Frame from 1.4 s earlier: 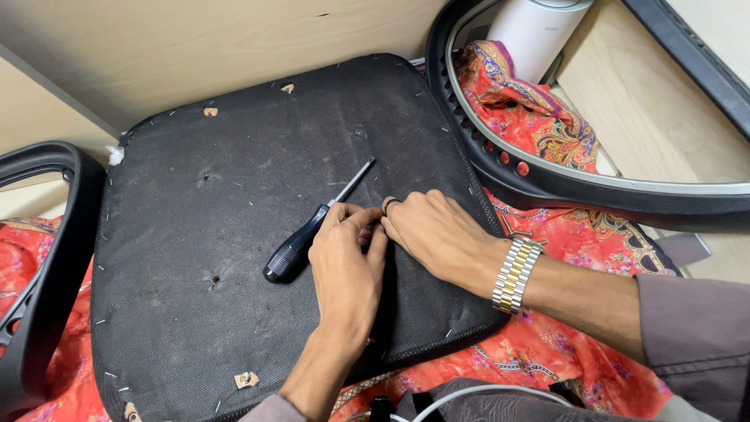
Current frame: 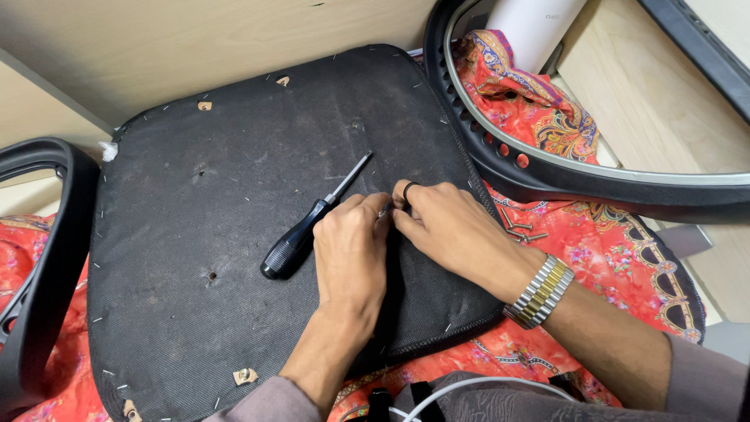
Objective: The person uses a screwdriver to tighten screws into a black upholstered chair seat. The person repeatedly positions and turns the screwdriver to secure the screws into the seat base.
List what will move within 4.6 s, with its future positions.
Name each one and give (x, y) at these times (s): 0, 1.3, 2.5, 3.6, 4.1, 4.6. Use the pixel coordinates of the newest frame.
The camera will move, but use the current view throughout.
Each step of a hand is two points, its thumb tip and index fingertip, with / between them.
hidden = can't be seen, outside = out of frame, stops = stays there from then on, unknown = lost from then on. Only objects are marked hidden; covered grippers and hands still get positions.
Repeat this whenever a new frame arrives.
left hand: (383, 218)/(385, 199) (376, 224)/(377, 173) (380, 219)/(376, 189) stops
right hand: (396, 212)/(407, 208) (383, 220)/(377, 199) (387, 220)/(385, 208) (395, 216)/(383, 200) (384, 216)/(388, 211) (376, 216)/(395, 211)

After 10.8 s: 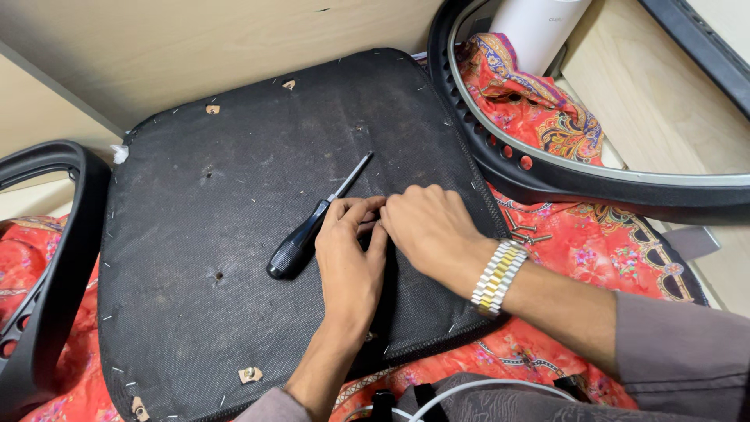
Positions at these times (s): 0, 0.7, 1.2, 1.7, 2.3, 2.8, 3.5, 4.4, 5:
left hand: (381, 221)/(382, 198) (396, 216)/(386, 216) (379, 221)/(386, 209) (381, 230)/(397, 204) (377, 215)/(363, 181) (387, 215)/(366, 189) (387, 215)/(366, 191) (378, 212)/(365, 189) (368, 210)/(360, 189)
right hand: (387, 217)/(402, 219) (399, 199)/(408, 203) (401, 200)/(409, 202) (407, 207)/(414, 206) (391, 226)/(382, 206) (389, 218)/(384, 209) (393, 215)/(391, 208) (391, 222)/(398, 215) (390, 224)/(405, 219)

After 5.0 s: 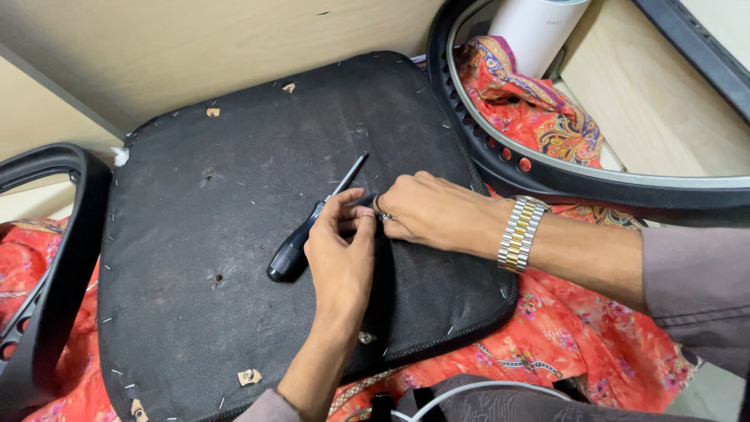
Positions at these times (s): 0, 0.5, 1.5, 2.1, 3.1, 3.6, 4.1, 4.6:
black-handled screwdriver: (315, 216) (315, 216) (315, 216) (315, 216) (314, 219) (319, 127) (405, 134) (388, 146)
left hand: (367, 213)/(360, 191) (364, 215)/(360, 194) (364, 211)/(368, 200) (365, 216)/(366, 199) (387, 241)/(384, 221) (390, 217)/(381, 214) (394, 216)/(386, 211) (393, 217)/(388, 211)
right hand: (389, 226)/(404, 221) (380, 219)/(402, 220) (389, 219)/(390, 215) (378, 219)/(400, 217) (315, 262)/(279, 251) (307, 141)/(320, 97) (398, 107)/(407, 83) (376, 146)/(385, 93)

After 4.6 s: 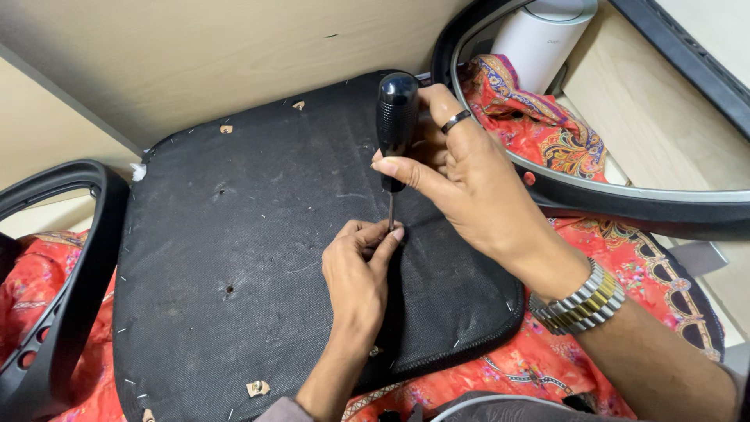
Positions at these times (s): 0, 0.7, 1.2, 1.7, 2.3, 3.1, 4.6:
black-handled screwdriver: (394, 164) (399, 165) (409, 169) (409, 171) (391, 180) (396, 186) (398, 167)
left hand: (399, 230)/(395, 224) (401, 233)/(394, 225) (398, 232)/(392, 224) (399, 235)/(395, 226) (396, 235)/(392, 226) (386, 237)/(384, 239) (390, 230)/(385, 231)
right hand: (382, 163)/(390, 114) (384, 181)/(400, 141) (403, 185)/(388, 148) (391, 189)/(398, 174) (367, 196)/(392, 188) (344, 158)/(373, 189) (358, 114)/(385, 152)

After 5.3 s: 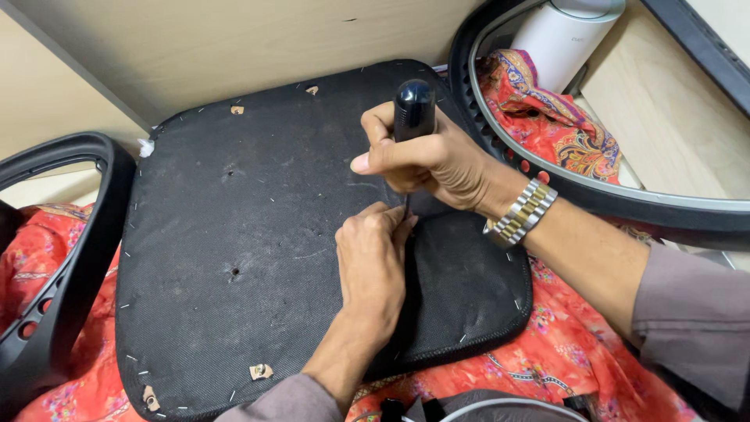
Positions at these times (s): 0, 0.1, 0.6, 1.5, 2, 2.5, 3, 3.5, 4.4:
black-handled screwdriver: (411, 156) (410, 156) (429, 158) (417, 151) (407, 162) (416, 143) (420, 152) (409, 146) (410, 158)
right hand: (360, 165)/(407, 153) (355, 154)/(401, 156) (398, 109)/(415, 154) (366, 105)/(396, 144) (348, 151)/(384, 164) (363, 111)/(406, 138) (384, 99)/(402, 140) (354, 137)/(408, 142) (365, 156)/(395, 157)

